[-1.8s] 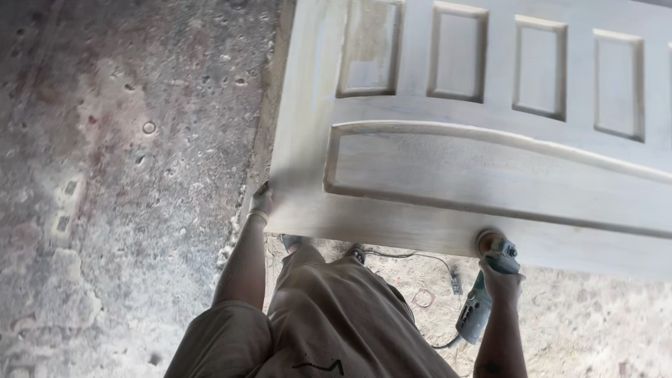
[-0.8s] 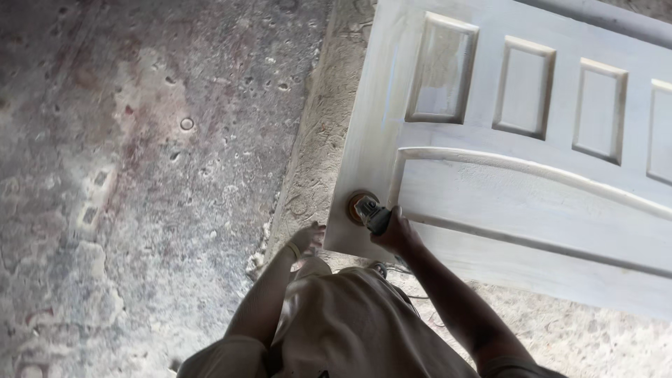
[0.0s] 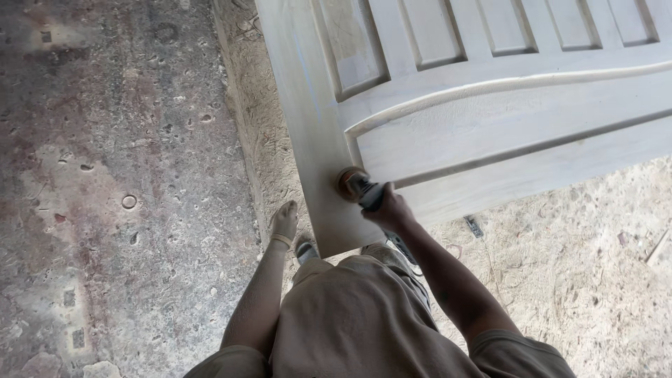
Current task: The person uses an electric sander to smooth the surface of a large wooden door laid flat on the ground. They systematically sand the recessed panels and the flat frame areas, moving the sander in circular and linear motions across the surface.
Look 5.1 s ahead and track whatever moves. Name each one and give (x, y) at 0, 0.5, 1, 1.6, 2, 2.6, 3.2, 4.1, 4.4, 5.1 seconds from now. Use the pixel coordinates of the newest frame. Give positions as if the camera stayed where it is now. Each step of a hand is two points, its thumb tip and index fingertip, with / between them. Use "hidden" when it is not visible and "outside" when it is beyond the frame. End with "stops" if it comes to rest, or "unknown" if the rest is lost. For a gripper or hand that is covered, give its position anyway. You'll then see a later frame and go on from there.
teal corded electric sander: (373, 196) (389, 170) (415, 147) (488, 149) (437, 175) (396, 58) (353, 60) (343, 54) (350, 58) (335, 24)
left hand: (294, 198)/(294, 197) (340, 210)/(311, 178) (345, 219)/(311, 185) (345, 222)/(311, 189) (339, 200)/(309, 182) (326, 165)/(280, 154) (321, 162)/(276, 153) (321, 163)/(276, 154) (322, 162)/(276, 154) (323, 158)/(277, 148)
right hand: (364, 212)/(385, 186) (379, 179)/(401, 155) (410, 160)/(428, 137) (476, 140)/(507, 136) (423, 178)/(446, 163) (396, 75)/(404, 44) (356, 75)/(355, 44) (346, 69)/(355, 43) (355, 73)/(357, 47) (338, 42)/(342, 9)

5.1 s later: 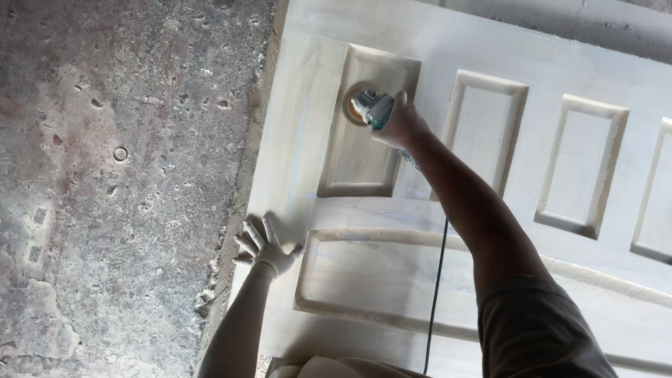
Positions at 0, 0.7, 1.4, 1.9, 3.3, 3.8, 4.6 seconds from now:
teal corded electric sander: (381, 114) (399, 138) (408, 108) (398, 170) (400, 113) (388, 199) (496, 236)
left hand: (305, 247)/(263, 215) (306, 249)/(264, 218) (308, 255)/(266, 224) (304, 253)/(262, 220) (310, 245)/(268, 214) (312, 243)/(270, 213) (336, 222)/(296, 203)
right hand: (375, 138)/(399, 99) (388, 155)/(417, 127) (393, 124)/(428, 95) (389, 185)/(419, 155) (382, 124)/(424, 105) (373, 217)/(410, 192) (479, 258)/(516, 227)

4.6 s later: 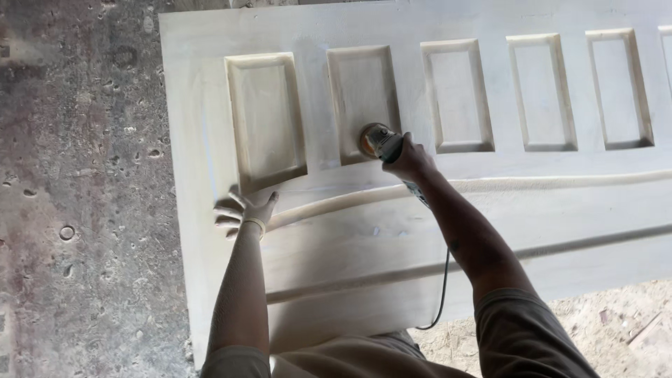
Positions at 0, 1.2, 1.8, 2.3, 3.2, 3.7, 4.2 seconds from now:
teal corded electric sander: (393, 149) (381, 112) (371, 88) (376, 106) (442, 264) (455, 301) (573, 273)
left hand: (274, 197)/(235, 194) (272, 200)/(215, 201) (342, 178)/(293, 164) (337, 181)/(290, 166) (352, 269)/(344, 240) (345, 307)/(328, 286) (348, 307)/(335, 278)
right hand: (387, 170)/(406, 138) (379, 129)/(392, 104) (367, 104)/(383, 77) (371, 123)/(389, 98) (430, 279)/(456, 265) (446, 317)/(469, 294) (559, 271)/(587, 269)

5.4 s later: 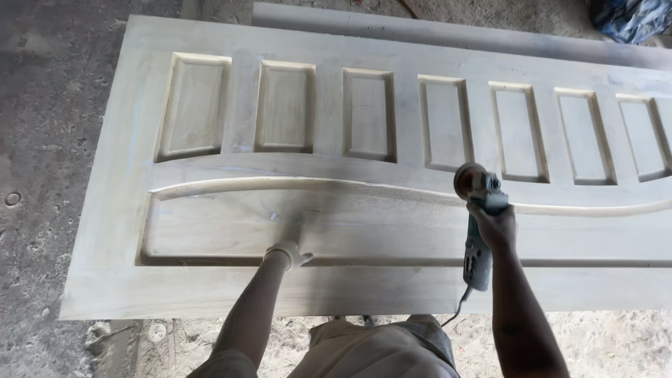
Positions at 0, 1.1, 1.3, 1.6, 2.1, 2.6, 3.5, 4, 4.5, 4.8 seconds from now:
teal corded electric sander: (484, 220) (373, 68) (346, 60) (307, 47) (351, 44) (403, 54) (347, 57) (357, 51) (432, 62) (424, 72)
left hand: (314, 257)/(293, 257) (302, 146)/(282, 130) (300, 146)/(281, 129) (299, 145)/(280, 129) (297, 147)/(278, 130) stops
right hand: (468, 209)/(485, 206) (358, 58)/(388, 49) (333, 50)/(361, 44) (295, 45)/(311, 28) (338, 41)/(363, 30) (391, 51)/(417, 42) (334, 52)/(351, 40) (346, 47)/(354, 37) (423, 45)/(428, 36) (409, 54)/(431, 47)

